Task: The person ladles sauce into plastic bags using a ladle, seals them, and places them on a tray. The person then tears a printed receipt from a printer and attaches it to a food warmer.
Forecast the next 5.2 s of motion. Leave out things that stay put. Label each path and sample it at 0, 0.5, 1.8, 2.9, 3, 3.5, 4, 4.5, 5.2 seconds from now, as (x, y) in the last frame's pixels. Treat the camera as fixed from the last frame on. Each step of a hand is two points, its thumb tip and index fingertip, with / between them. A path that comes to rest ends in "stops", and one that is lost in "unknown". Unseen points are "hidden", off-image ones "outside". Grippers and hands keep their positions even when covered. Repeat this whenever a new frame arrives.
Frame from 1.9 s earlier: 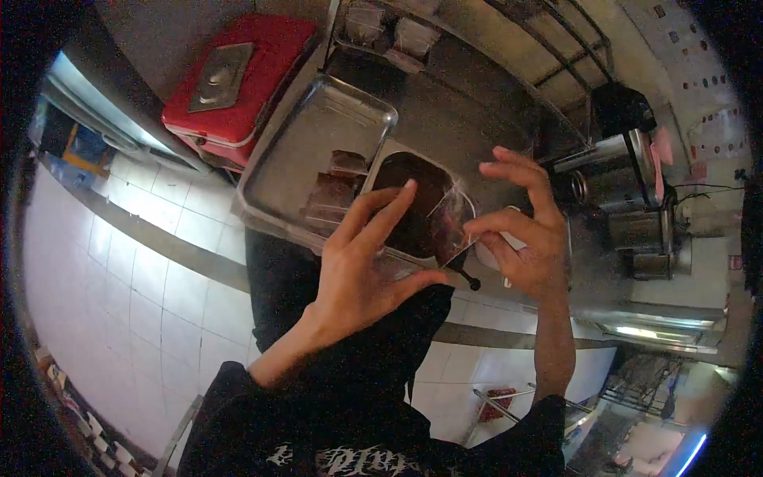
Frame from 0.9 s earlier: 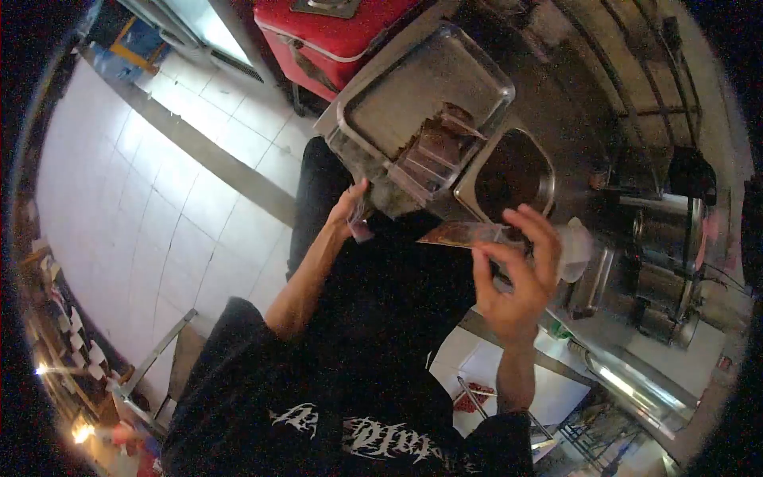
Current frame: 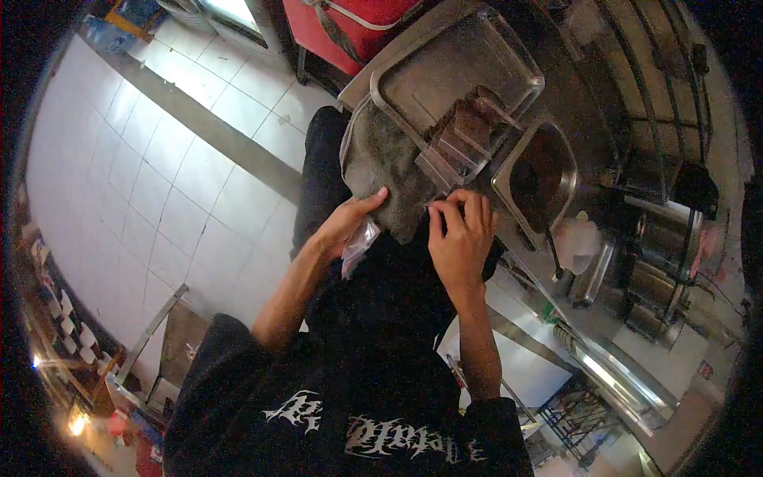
small clear plastic sauce bag: hidden hidden (460, 257) (523, 151) (526, 142) (529, 60) (496, 97) stops
bunch of empty plastic bags: (359, 244) (358, 248) hidden (579, 187) (578, 180) (416, 140) (347, 132) (330, 211) (421, 248)
gray cleaning cloth: (385, 173) (387, 174) (409, 141) stops
left hand: (383, 186)/(394, 196) (383, 187)/(394, 205) (485, 273)/(506, 268) (599, 170)/(613, 167) (600, 160)/(615, 158) (492, 80)/(473, 45) (353, 128)/(350, 120) (320, 152)/(333, 162) (411, 192)/(444, 203)
right hand: (435, 212)/(440, 208) (432, 215)/(436, 210) (514, 286)/(538, 274) (605, 199)/(618, 191) (610, 194)/(624, 188) (577, 91)/(583, 92) (531, 96)/(541, 87) (398, 189)/(405, 180) (429, 285)/(431, 271)

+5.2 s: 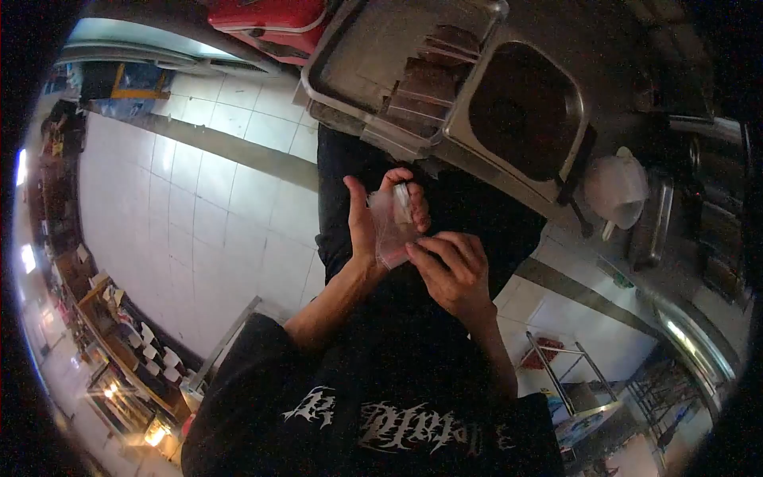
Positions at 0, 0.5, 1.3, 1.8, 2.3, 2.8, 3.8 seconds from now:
small clear plastic sauce bag: hidden (443, 233) (484, 224) (464, 214) (455, 206) (453, 214) (418, 201)
bunch of empty plastic bags: (392, 224) (402, 235) hidden hidden hidden hidden (370, 226)
left hand: (360, 170)/(407, 171) (399, 200)/(406, 189) (465, 249)/(463, 240) (459, 254)/(454, 253) (448, 230)/(438, 228) (445, 246)/(435, 232) (438, 236)/(466, 205)
right hand: (419, 263)/(413, 247) (464, 255)/(461, 248) (459, 252)/(463, 250) (453, 253)/(465, 253) (459, 236)/(470, 248) (466, 238)/(468, 228) (459, 235)/(469, 218)

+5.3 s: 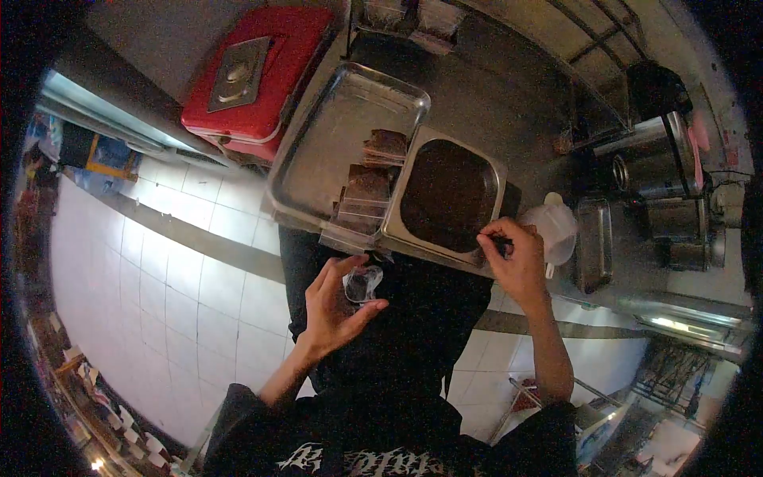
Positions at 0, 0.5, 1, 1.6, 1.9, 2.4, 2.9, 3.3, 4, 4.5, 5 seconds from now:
small clear plastic sauce bag: (364, 283) (378, 247) (418, 219) (506, 196) (515, 192) (513, 192) (513, 192) (514, 193) (502, 186) (452, 191) (409, 198)
black ladle: (497, 242) (490, 227) (516, 220) (578, 182) (588, 180) (596, 181) (595, 196) (595, 194) (582, 175) (521, 218) hidden
left hand: (389, 305)/(360, 261) (404, 265)/(372, 211) (440, 241)/(416, 176) (528, 226)/(508, 145) (534, 220)/(518, 139) (526, 218)/(515, 142) (534, 219)/(520, 130) (537, 219)/(523, 127) (526, 216)/(509, 125) (468, 217)/(444, 139) (412, 222)/(391, 163)
right hand: (482, 237)/(487, 235) (517, 236)/(521, 232) (553, 233)/(557, 233) (628, 213)/(632, 205) (635, 212)/(643, 204) (643, 220)/(655, 219) (647, 236)/(657, 239) (646, 238)/(658, 239) (623, 221)/(635, 213) (550, 243)/(557, 235) (440, 229)/(432, 216)

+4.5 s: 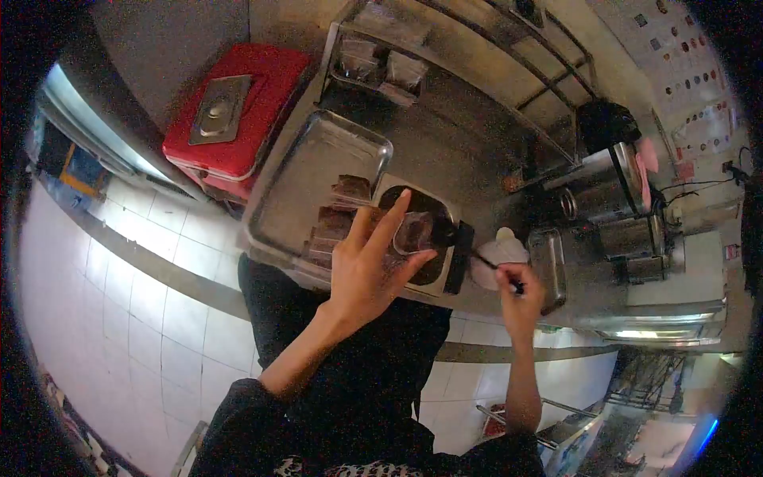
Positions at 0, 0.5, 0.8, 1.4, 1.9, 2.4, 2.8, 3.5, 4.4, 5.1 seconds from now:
small clear plastic sauce bag: (412, 233) (379, 239) (358, 239) (426, 85) (394, 93) (399, 131) hidden hidden hidden hidden
bunch of empty plastic bags: hidden (343, 271) (307, 265) hidden hidden hidden (495, 269) (528, 265) (513, 258) hidden
black ladle: (473, 253) hidden hidden hidden (449, 292) (449, 292) (449, 292) (449, 292) (449, 292) hidden
left hand: (426, 254)/(407, 190) (380, 259)/(365, 210) (342, 246)/(337, 235) (357, 111)/(374, 94) (322, 80)/(308, 84) (258, 166)/(271, 172) (487, 221)/(489, 235) (519, 270)/(528, 243) (196, 281)/(210, 297) (60, 372)/(55, 361)
right hand: (500, 272)/(507, 265) (403, 264)/(397, 253) (385, 246)/(395, 216) (416, 96)/(424, 49) (387, 100)/(385, 74) (400, 181)/(407, 155) (585, 270)/(586, 267) (611, 305)/(594, 277) (517, 281)/(530, 262) (83, 273)/(99, 264)

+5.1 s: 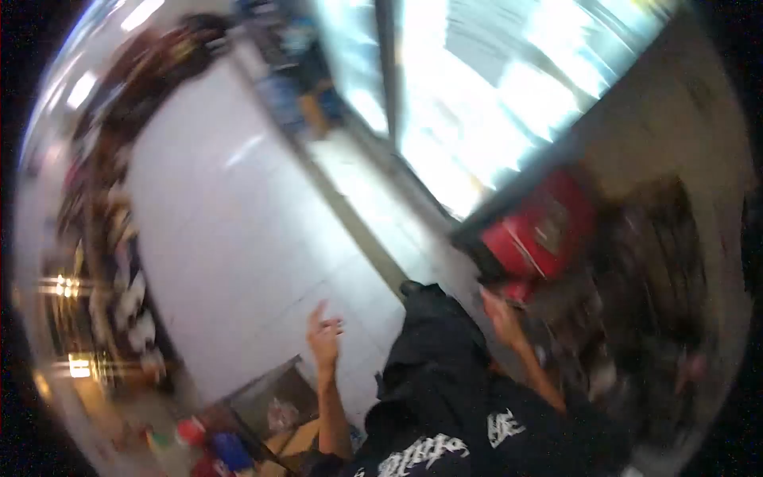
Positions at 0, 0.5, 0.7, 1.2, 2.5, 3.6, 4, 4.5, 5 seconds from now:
left hand: (334, 318)/(323, 302) (276, 305)/(284, 305) (267, 284)/(281, 288) (175, 222)/(184, 230) (117, 139)/(118, 141) (119, 105)/(121, 107) (125, 90)/(126, 92) (137, 59)/(134, 60) (140, 59)/(136, 61)
right hand: (496, 301)/(485, 290) (332, 223)/(340, 224) (284, 201)/(294, 203) (190, 151)/(200, 153) (137, 116)/(142, 117) (135, 80)/(138, 77) (142, 51)/(147, 50) (134, 53)/(135, 53) (139, 55)/(139, 56)

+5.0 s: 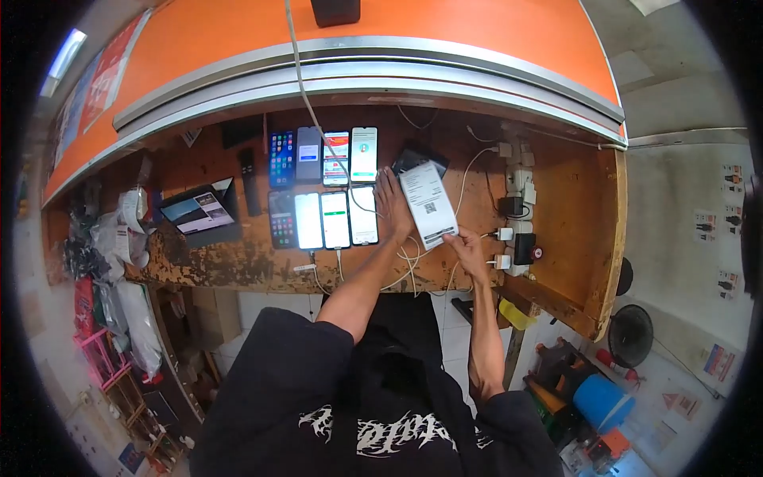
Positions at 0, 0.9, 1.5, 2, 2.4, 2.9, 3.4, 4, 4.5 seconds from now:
printed paper receipt: (428, 205) (426, 309) (395, 287) (374, 290) (344, 265) (312, 282) (282, 279) (331, 296) (362, 292)
short printed receipt slip: hidden hidden (419, 298) (446, 266) (513, 163) (515, 124) (501, 117) (519, 130) (519, 130)
black receipt printer: (421, 165) (415, 189) (415, 189) (415, 189) (415, 189) (415, 189) (415, 189) (415, 189) hidden
left hand: (416, 195)/(385, 168) (444, 293)/(438, 279) (402, 273)/(397, 268) (394, 259)/(391, 249) (345, 229)/(340, 221) (300, 247)/(297, 231) (287, 274)/(270, 236) (315, 289)/(304, 257) (311, 307)/(270, 267)
right hand: (446, 236)/(442, 231) (451, 292)/(453, 291) (414, 262)/(411, 273) (439, 239)/(440, 247) (553, 134)/(544, 133) (548, 94)/(554, 99) (528, 129)/(531, 94) (372, 326)/(357, 289) (437, 237)/(433, 225)

